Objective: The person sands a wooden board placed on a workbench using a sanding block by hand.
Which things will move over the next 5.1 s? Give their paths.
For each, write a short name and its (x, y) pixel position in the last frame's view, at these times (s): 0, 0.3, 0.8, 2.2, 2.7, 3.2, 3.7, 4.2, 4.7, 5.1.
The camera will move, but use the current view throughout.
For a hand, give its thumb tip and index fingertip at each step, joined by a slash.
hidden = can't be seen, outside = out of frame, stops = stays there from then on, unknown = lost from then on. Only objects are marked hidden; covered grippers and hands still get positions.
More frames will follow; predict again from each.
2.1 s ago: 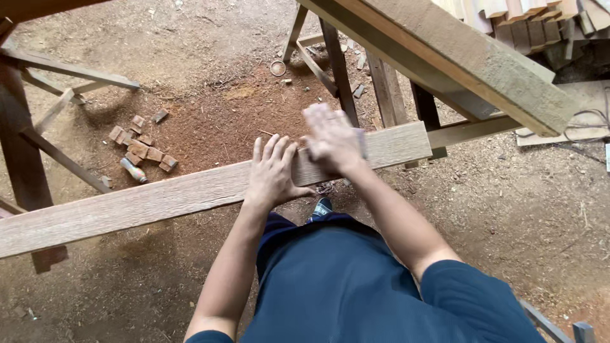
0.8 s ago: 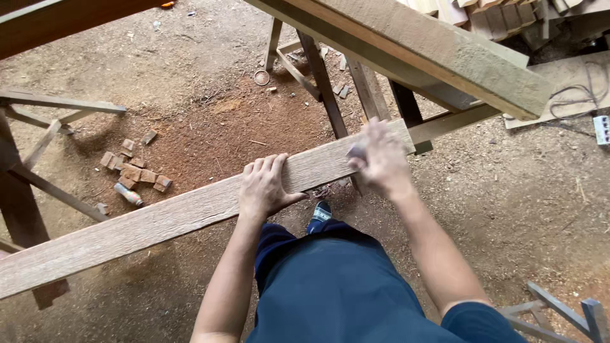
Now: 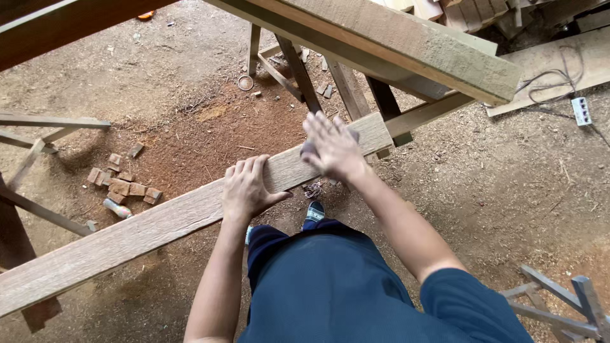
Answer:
dark sanding block: (326, 146) (362, 129) (361, 125) (368, 130) (366, 129) (356, 132) (352, 133) (366, 127) (356, 138) (335, 147)
left hand: (292, 197)/(264, 156) (291, 198)/(262, 157) (290, 199)/(262, 158) (332, 186)/(317, 139) (310, 194)/(297, 155) (290, 196)/(267, 149) stops
right hand: (303, 155)/(307, 124) (340, 122)/(359, 94) (338, 114)/(360, 88) (347, 136)/(358, 104) (350, 135)/(356, 107) (342, 139)/(348, 121) (342, 164)/(341, 133) (352, 150)/(356, 122) (358, 156)/(356, 134) (338, 163)/(333, 148)

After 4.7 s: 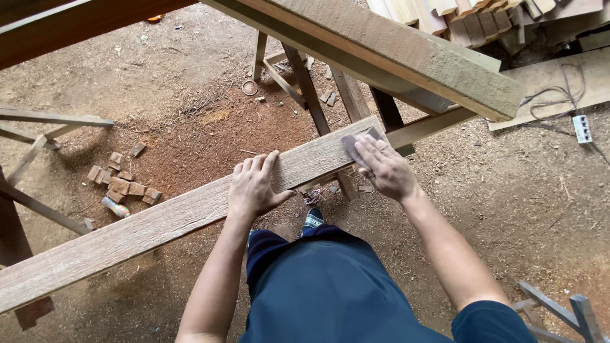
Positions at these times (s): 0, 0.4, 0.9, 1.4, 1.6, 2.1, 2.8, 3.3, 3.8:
dark sanding block: (360, 144) (339, 152) (341, 143) (362, 137) (323, 137) (310, 141) (366, 136) (357, 134) (354, 133)
left hand: (292, 196)/(271, 150) (293, 195)/(271, 151) (294, 195)/(269, 149) (293, 194)/(271, 150) (292, 195)/(271, 151) (291, 194)/(268, 149) (291, 194)/(268, 151) (293, 195)/(271, 150) (302, 200)/(287, 154)
right hand: (361, 161)/(360, 139) (341, 168)/(337, 152) (342, 159)/(336, 144) (359, 155)/(353, 135) (324, 151)/(317, 135) (312, 155)/(304, 142) (354, 153)/(352, 133) (353, 146)/(351, 128) (358, 149)/(354, 131)

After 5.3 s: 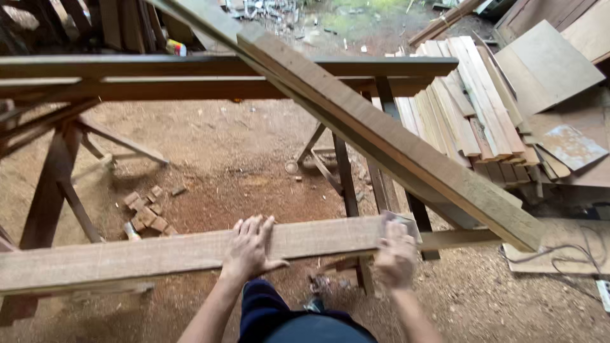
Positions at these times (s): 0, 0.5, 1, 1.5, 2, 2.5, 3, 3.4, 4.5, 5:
dark sanding block: (397, 225) (372, 230) (318, 220) (292, 230) (240, 236) (282, 223) (285, 230) (220, 242) (247, 236) (226, 243)
left hand: (289, 270)/(269, 216) (238, 280)/(221, 224) (225, 269)/(211, 217) (226, 266)/(209, 219) (226, 263)/(207, 222) (225, 266)/(210, 219) (207, 280)/(190, 220) (210, 276)/(197, 225) (209, 279)/(196, 227) (214, 281)/(198, 228)
right hand: (361, 234)/(353, 216) (363, 234)/(364, 220) (304, 228)/(310, 206) (293, 241)/(287, 222) (232, 260)/(232, 238) (269, 236)/(270, 218) (279, 244)/(274, 231) (215, 265)/(218, 244) (244, 259)/(240, 239) (219, 265)/(225, 242)

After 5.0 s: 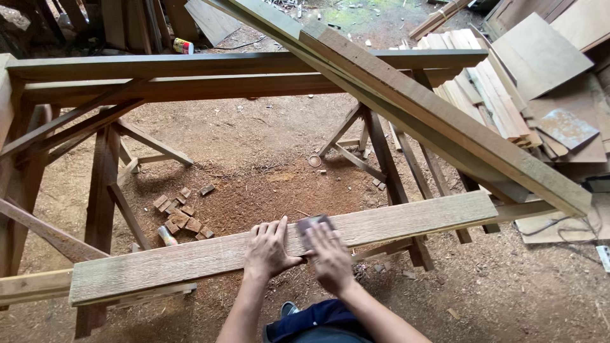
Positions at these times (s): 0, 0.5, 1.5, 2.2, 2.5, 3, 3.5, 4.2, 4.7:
dark sanding block: (314, 229) (380, 212) (263, 246) hidden hidden hidden hidden (370, 214) (419, 205)
left hand: (304, 265)/(281, 217) (304, 263)/(282, 216) (267, 264)/(248, 227) (278, 275)/(249, 230) (276, 272)/(248, 232) (327, 252)/(309, 205) (333, 253)/(316, 206) (336, 254)/(318, 219) (336, 257)/(319, 217)
right hand: (311, 250)/(312, 229) (367, 225)/(371, 207) (251, 267)/(257, 227) (281, 252)/(288, 219) (308, 237)/(315, 209) (328, 225)/(328, 204) (348, 210)/(354, 189) (367, 217)/(375, 198) (402, 204)/(415, 187)

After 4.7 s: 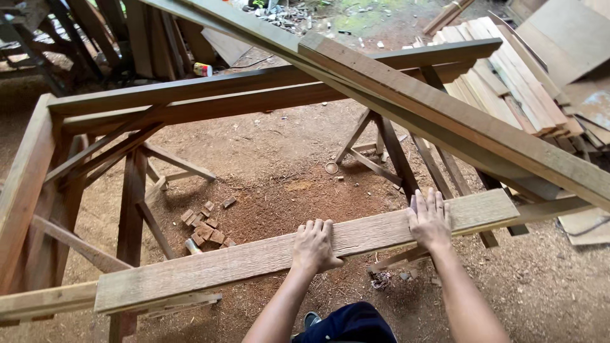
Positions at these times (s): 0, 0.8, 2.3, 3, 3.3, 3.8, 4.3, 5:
dark sanding block: (425, 209) (427, 215) hidden (357, 236) (348, 242) (335, 252) (280, 256) (281, 258)
left hand: (342, 263)/(324, 224) (358, 269)/(334, 220) (372, 271)/(354, 222) (327, 277)/(295, 218) (290, 290)/(264, 248) (291, 290)/(263, 247) (281, 266)/(266, 244) (287, 268)/(269, 243)
right hand: (407, 207)/(421, 190) (411, 217)/(416, 199) (375, 238)/(376, 214) (336, 245)/(343, 216) (343, 236)/(362, 213) (319, 270)/(323, 237) (260, 278)/(264, 241) (264, 286)/(271, 240)

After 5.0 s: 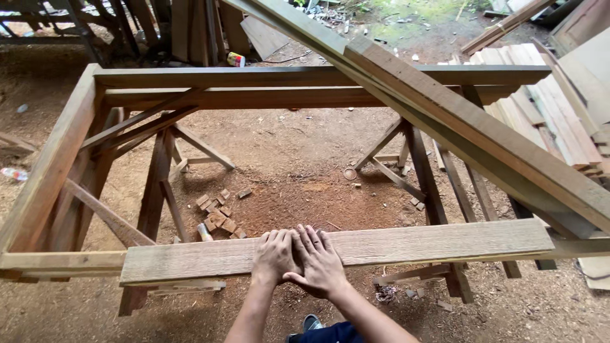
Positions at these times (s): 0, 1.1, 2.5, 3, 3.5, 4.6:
dark sanding block: (307, 246) (430, 240) (369, 234) (306, 241) (412, 236) (359, 243)
left hand: (308, 258)/(293, 231) (321, 275)/(294, 235) (316, 270)/(290, 232) (307, 260)/(292, 230) (317, 275)/(294, 235) (358, 274)/(339, 211)
right hand: (287, 271)/(300, 227) (393, 243)/(414, 214) (348, 247)/(360, 230) (286, 269)/(303, 225) (385, 239)/(408, 216) (345, 265)/(350, 230)

